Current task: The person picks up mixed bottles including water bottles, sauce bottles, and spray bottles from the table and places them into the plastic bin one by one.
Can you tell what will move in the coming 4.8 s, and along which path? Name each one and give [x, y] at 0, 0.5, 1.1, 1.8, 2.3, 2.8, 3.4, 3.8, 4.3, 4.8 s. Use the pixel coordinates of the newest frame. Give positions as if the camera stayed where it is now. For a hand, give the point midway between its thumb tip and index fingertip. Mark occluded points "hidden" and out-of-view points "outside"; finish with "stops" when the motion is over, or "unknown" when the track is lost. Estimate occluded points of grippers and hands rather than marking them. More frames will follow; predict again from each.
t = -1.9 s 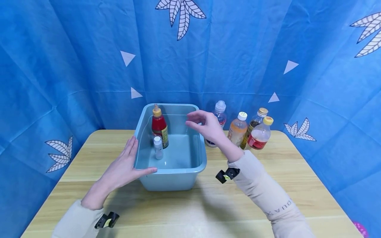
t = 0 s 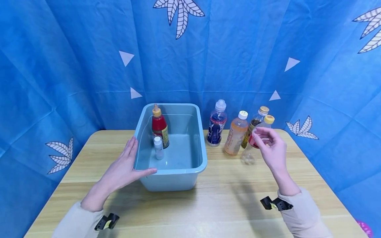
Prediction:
clear cola bottle with red label and yellow cap: [256, 141] [256, 141] [256, 141] [257, 142] [256, 141] [255, 142] [251, 142] [246, 138] [237, 128] [228, 117]
right hand: [254, 132] [266, 126] [271, 120] [267, 120] [266, 120] [267, 120] [263, 117] [258, 109] [253, 95] [245, 81]

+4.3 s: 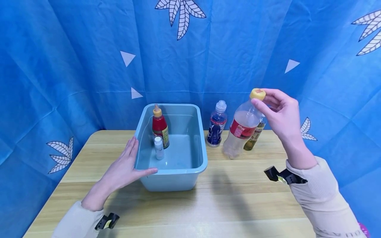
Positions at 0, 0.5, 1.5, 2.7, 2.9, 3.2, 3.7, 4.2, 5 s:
clear cola bottle with red label and yellow cap: [242, 127] [234, 117] [204, 116] [166, 132] [164, 134] [160, 138] [156, 143] [153, 148] [150, 154]
right hand: [253, 96] [246, 82] [212, 78] [162, 100] [159, 104] [154, 109] [149, 117] [144, 125] [141, 134]

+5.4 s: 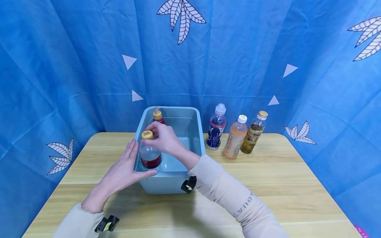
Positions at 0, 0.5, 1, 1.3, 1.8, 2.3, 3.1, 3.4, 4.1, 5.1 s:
right hand: [141, 137] [143, 134] [158, 133] [169, 134] [188, 133] [206, 136] [229, 132] [235, 129] [243, 121] [240, 119]

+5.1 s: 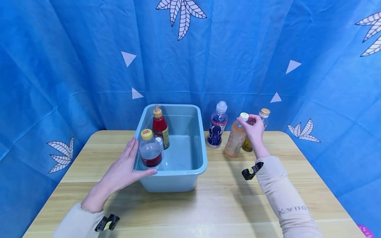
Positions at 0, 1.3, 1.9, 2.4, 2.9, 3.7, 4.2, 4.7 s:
orange drink bottle with white cap: [236, 136] [234, 135] [233, 136] [230, 134] [228, 128] [226, 117] [219, 109] [210, 102]
right hand: [242, 117] [241, 117] [239, 116] [237, 112] [235, 104] [235, 89] [227, 80] [215, 72]

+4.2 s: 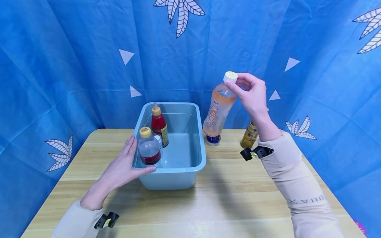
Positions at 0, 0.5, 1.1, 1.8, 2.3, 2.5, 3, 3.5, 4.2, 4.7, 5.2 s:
orange drink bottle with white cap: [219, 108] [210, 100] [195, 96] [186, 99] [183, 105] [184, 108] [183, 114] [183, 120] [181, 122] [180, 124] [180, 125]
right hand: [226, 78] [214, 70] [196, 66] [184, 71] [182, 80] [183, 84] [182, 92] [182, 99] [180, 101] [179, 104] [179, 105]

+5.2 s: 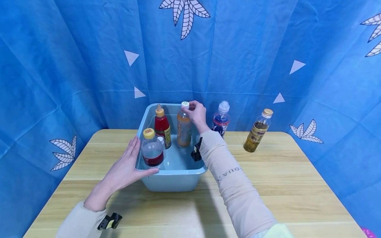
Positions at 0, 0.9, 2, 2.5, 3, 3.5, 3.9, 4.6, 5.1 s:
right hand: [182, 106] [181, 102] [189, 90] [202, 93] [215, 100] [220, 101] [221, 103] [220, 106] [221, 107]

